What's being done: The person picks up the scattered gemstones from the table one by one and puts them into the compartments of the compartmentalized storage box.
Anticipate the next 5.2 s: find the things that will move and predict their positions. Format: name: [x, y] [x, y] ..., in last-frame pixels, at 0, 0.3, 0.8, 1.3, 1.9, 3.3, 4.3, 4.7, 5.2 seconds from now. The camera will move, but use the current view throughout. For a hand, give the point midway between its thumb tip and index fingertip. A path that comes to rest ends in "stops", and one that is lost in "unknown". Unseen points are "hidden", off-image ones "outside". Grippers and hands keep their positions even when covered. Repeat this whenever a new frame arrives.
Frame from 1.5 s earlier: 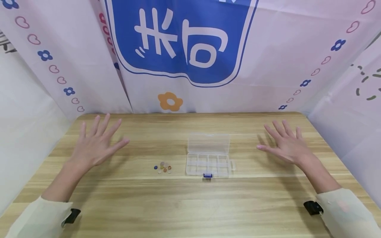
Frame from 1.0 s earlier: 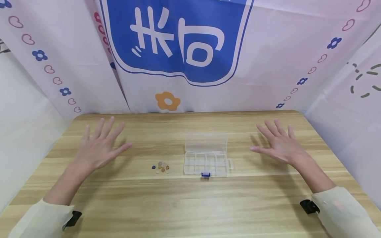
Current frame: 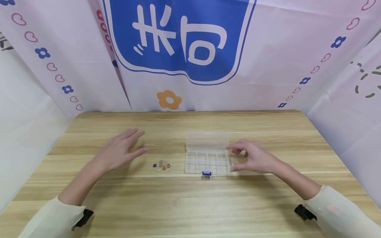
pale yellow gemstone: [161, 165] [161, 165] [161, 165] [161, 165] hidden [161, 164] [164, 156] [171, 153] [182, 150]
left hand: [141, 140] [144, 143] [150, 147] [156, 157] [161, 163] [158, 164] [159, 156] [165, 153] [175, 151]

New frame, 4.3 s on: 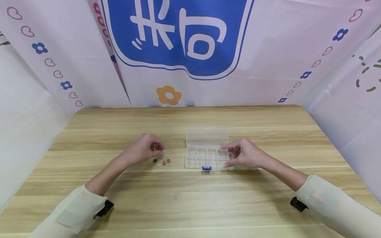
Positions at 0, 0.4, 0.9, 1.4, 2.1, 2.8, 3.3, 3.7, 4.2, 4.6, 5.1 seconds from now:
pale yellow gemstone: [164, 152] [171, 148] [182, 146] [193, 147] [205, 148] [211, 148] [214, 149] [218, 150] [219, 150] [220, 150] hidden
left hand: [158, 152] [165, 149] [175, 147] [187, 148] [199, 149] [205, 149] [208, 150] [212, 150] stops

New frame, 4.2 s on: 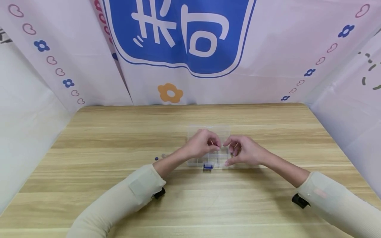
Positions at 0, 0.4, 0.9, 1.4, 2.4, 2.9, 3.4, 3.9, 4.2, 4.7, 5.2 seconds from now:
left hand: [214, 149] [215, 149] [216, 149] [210, 148] [183, 145] [172, 148] [164, 153] [159, 156] [159, 157] [159, 156] [160, 152]

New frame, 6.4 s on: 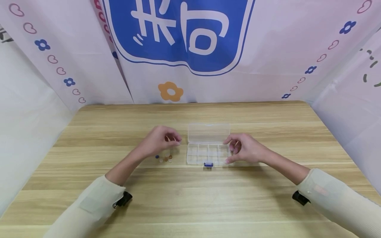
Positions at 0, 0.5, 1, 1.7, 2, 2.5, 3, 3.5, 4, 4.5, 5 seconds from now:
pale lavender gemstone: [180, 143] [187, 142] [190, 142] [196, 141] [199, 143] [204, 146] [209, 148] [215, 150] [218, 152] [222, 154] hidden
left hand: [175, 144] [181, 142] [185, 143] [190, 142] [194, 144] [198, 147] [204, 148] [210, 150] [213, 152] [217, 154] [219, 154]

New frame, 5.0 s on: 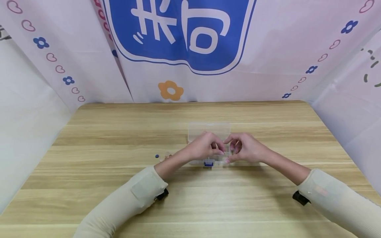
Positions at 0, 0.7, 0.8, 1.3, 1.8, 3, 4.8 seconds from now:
left hand: [219, 154] [208, 149] [205, 148] [192, 143] [179, 142] [165, 156] [170, 147]

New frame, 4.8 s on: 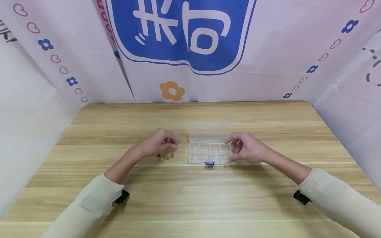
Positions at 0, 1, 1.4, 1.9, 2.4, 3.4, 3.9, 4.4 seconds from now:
pale gray-green gemstone: [177, 146] [179, 145] [181, 144] [186, 145] [191, 144] [199, 143] [204, 143] [210, 144]
left hand: [171, 146] [174, 145] [176, 145] [181, 145] [186, 145] [194, 144] [199, 144] [205, 144]

